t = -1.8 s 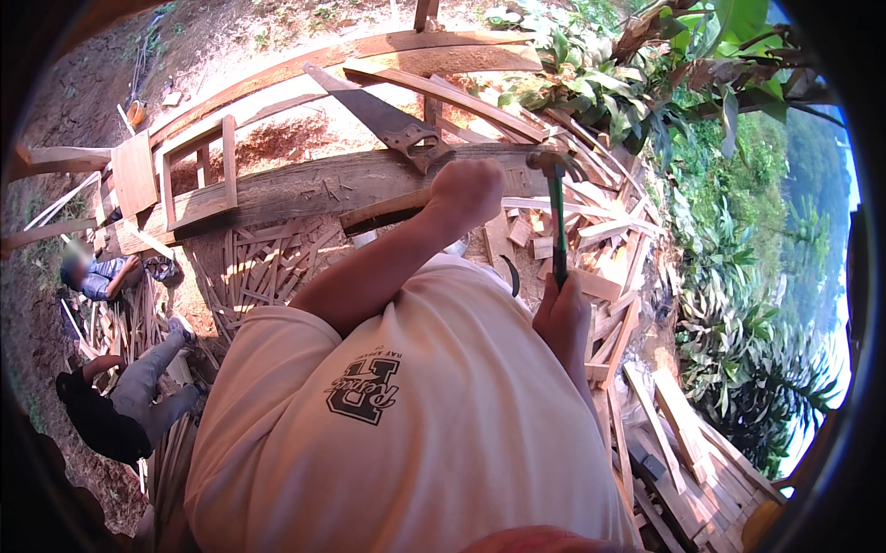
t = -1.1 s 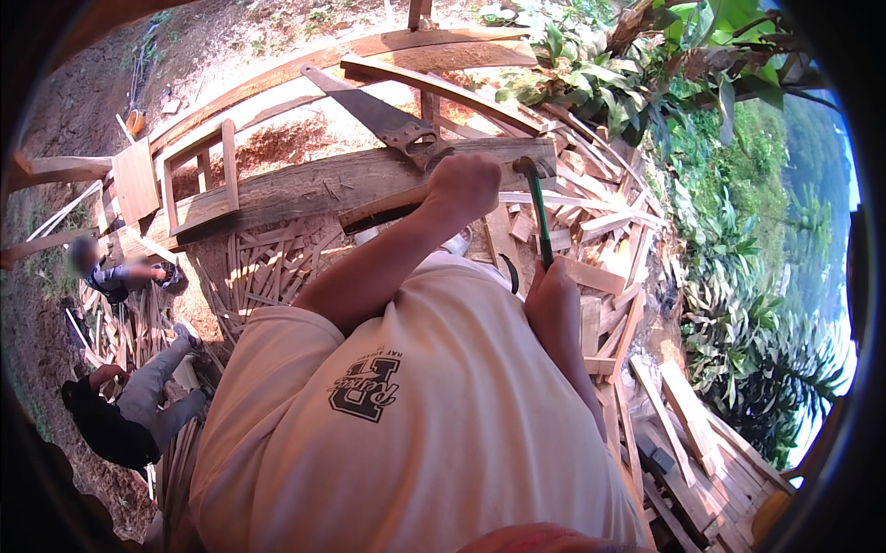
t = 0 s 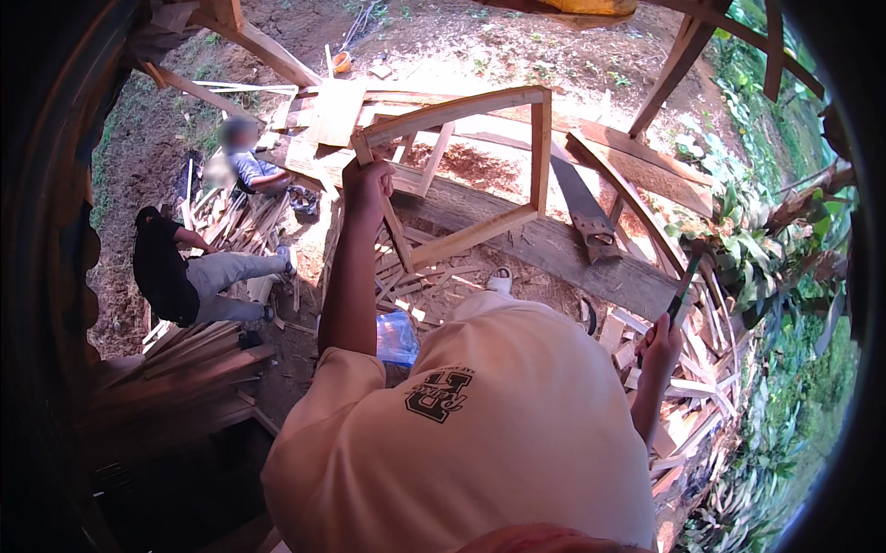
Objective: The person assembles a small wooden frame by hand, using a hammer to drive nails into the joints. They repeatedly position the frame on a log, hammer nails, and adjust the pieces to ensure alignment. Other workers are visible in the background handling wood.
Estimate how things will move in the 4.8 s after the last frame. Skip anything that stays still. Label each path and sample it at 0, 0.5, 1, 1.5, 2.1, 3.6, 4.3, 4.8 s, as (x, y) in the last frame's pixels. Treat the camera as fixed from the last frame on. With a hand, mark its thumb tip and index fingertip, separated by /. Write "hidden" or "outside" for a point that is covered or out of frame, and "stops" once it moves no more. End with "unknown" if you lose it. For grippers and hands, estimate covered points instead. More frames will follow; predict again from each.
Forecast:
green-handled claw hammer: (681, 293) (623, 284) (612, 279) (599, 270) (596, 269) (602, 284) (611, 322) (623, 311)
square wooden frame: (457, 173) (401, 158) (398, 152) (405, 157) (383, 155) (404, 152) stops
left hand: (390, 166)/(384, 170) (359, 176)/(355, 183) (354, 168)/(356, 168) (357, 174)/(359, 175) (330, 137)/(325, 142) (451, 179)/(444, 175) (453, 181)/(440, 172) (448, 174)/(428, 159)
right hand: (666, 313)/(655, 328) (615, 294)/(615, 308) (596, 297)/(594, 314) (585, 284)/(582, 299) (582, 285)/(581, 303) (583, 307)/(583, 323) (576, 352)/(586, 339) (592, 335)/(594, 339)

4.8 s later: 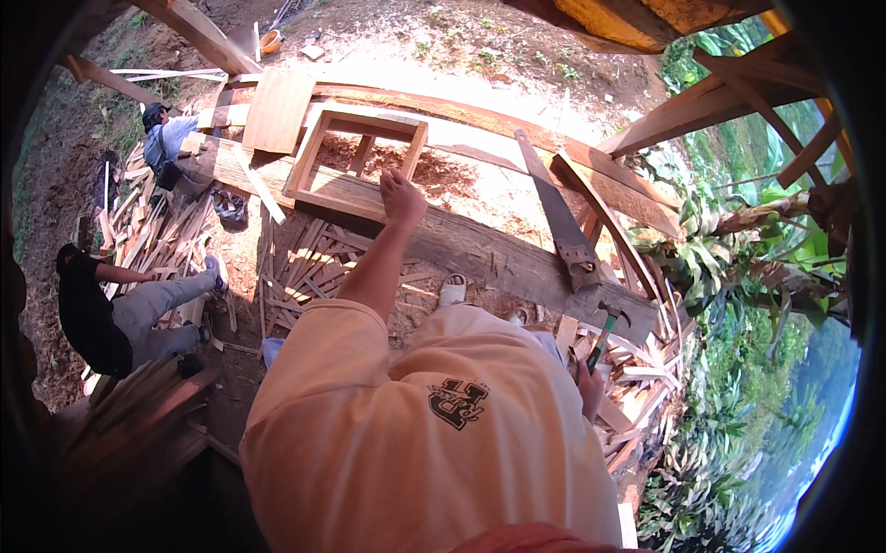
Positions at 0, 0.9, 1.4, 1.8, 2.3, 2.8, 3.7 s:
green-handled claw hammer: (604, 339) (367, 296) (345, 315) (314, 268) (312, 272) (315, 278) (320, 290)
left hand: (414, 190)/(391, 171) (377, 293)/(379, 297) (356, 311)/(358, 315) (313, 266)/(317, 267) (311, 266)/(315, 269) (312, 271)/(315, 272) (314, 288)/(314, 287)
right hand: (576, 362)/(576, 364) (556, 324)/(562, 313) (510, 307)/(518, 300) (478, 294)/(489, 289) (473, 288)/(486, 284) (475, 284)/(487, 280) (474, 280)/(487, 277)

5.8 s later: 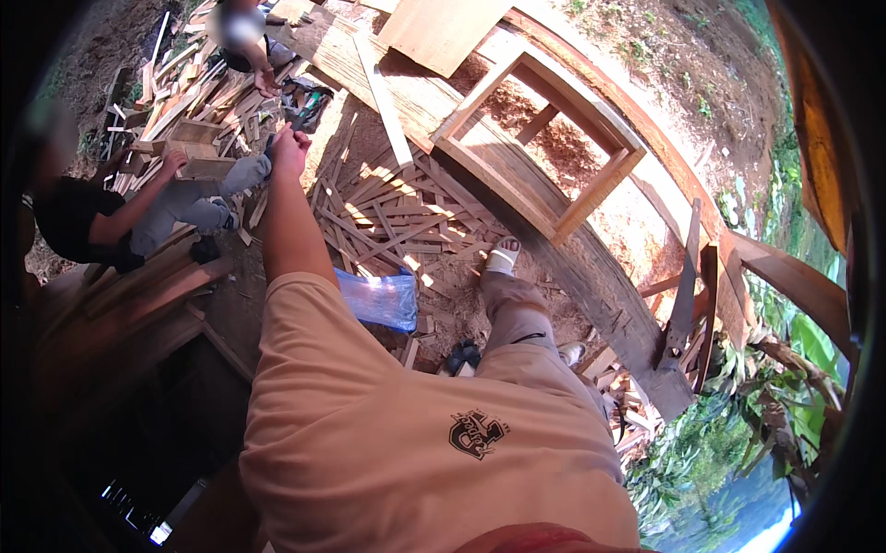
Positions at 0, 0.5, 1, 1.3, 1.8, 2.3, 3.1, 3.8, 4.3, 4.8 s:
green-handled claw hammer: (284, 134) (439, 310) (342, 155) (331, 130) hidden hidden hidden hidden hidden hidden
long wooden batten: (709, 315) (709, 315) (709, 315) (709, 315) (709, 315) (709, 315) (700, 340) (681, 330) (682, 352) (679, 316)
left hand: (290, 127)/(292, 121) (426, 289)/(430, 290) (366, 171)/(373, 177) (450, 254)/(448, 260) (433, 227)/(431, 229) (439, 354)/(434, 352) (426, 374)/(424, 372) (533, 219)/(521, 200) (581, 200)/(573, 186) (580, 201)/(565, 168)
right hand: (626, 399)/(623, 400) (620, 366)/(618, 366) (605, 371)/(606, 372) (587, 407)/(587, 407) (583, 413)/(585, 412) (675, 364)/(685, 362) (687, 366)/(681, 370) (658, 376)/(652, 382) (641, 410)/(633, 416) (650, 371)/(665, 363)

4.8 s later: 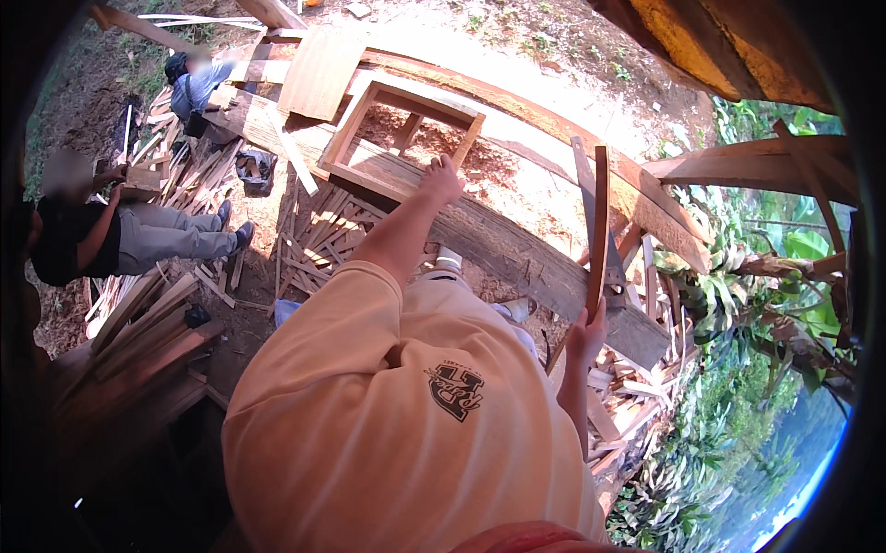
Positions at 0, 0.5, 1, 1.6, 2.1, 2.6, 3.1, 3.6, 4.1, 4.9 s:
long wooden batten: (598, 249) (576, 219) (575, 182) stops
left hand: (461, 180)/(442, 159) (359, 182)/(330, 172) (352, 150)/(340, 154) (351, 151)/(344, 158) (352, 148)/(342, 153) (353, 152)/(343, 154) (353, 151)/(343, 154) (341, 139)/(347, 153) (349, 139)/(347, 157) (361, 144)/(346, 152)
right hand: (585, 311)/(601, 299) (576, 277)/(594, 265) (476, 129)/(488, 116) (479, 113)/(485, 111) (463, 118)/(487, 112) (462, 123)/(485, 114) (463, 123)/(481, 120) (465, 120)/(489, 117) (461, 117)/(487, 107) (466, 112)/(479, 120)

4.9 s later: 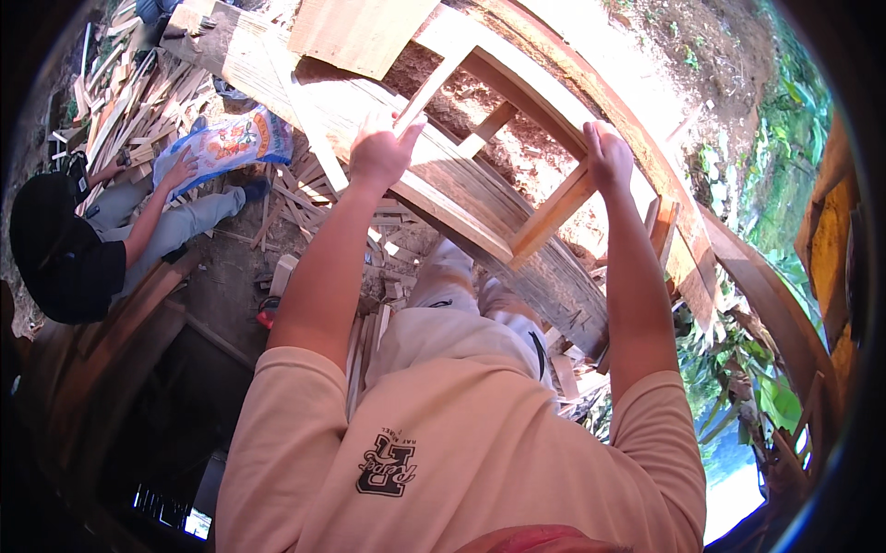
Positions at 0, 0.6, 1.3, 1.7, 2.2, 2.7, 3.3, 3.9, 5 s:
square wooden frame: (494, 149) (497, 174) (508, 237) (507, 235) (510, 233) (511, 238) (508, 240) (537, 263) (518, 252)
square wooden frame: (493, 156) (492, 179) (502, 237) (501, 236) (504, 233) (506, 238) (502, 242) (523, 266) (523, 266)
left hand: (423, 125)/(393, 123) (417, 132)/(400, 128) (473, 165)/(468, 152) (480, 172)/(465, 153) (490, 170)/(466, 154) (491, 165)/(465, 148) (493, 170)/(467, 152) (492, 190)/(482, 169) (415, 180)/(411, 151)
right hand: (584, 126)/(589, 133) (577, 185)/(592, 189) (551, 281)/(558, 290) (548, 278)/(558, 292) (549, 274)/(558, 286) (586, 284)/(575, 280) (570, 274)/(567, 275) (563, 330)/(578, 314) (542, 322)/(541, 318)

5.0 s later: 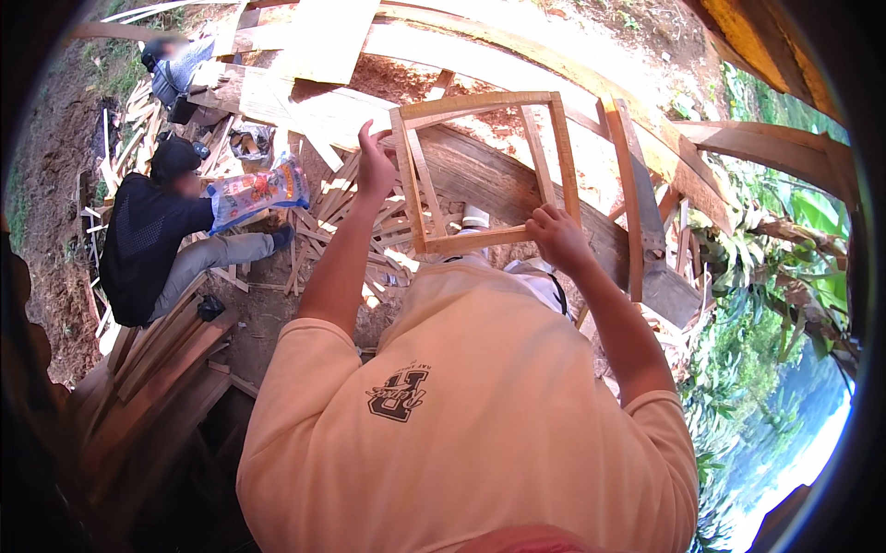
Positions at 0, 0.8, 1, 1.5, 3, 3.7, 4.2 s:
square wooden frame: (485, 173) (491, 167) (489, 176) (486, 177) (479, 179) (527, 176) (620, 294)
left hand: (387, 144)/(378, 123) (462, 113)/(459, 96) (472, 115)/(474, 99) (466, 122)/(473, 104) (429, 110)/(420, 107) (420, 141)/(416, 166) (469, 234)/(458, 212)
right hand: (537, 238)/(534, 233) (510, 251)/(525, 223) (549, 225)/(572, 209) (555, 227)/(560, 219) (535, 200)/(549, 197) (602, 224)/(618, 209) (680, 328)/(709, 293)

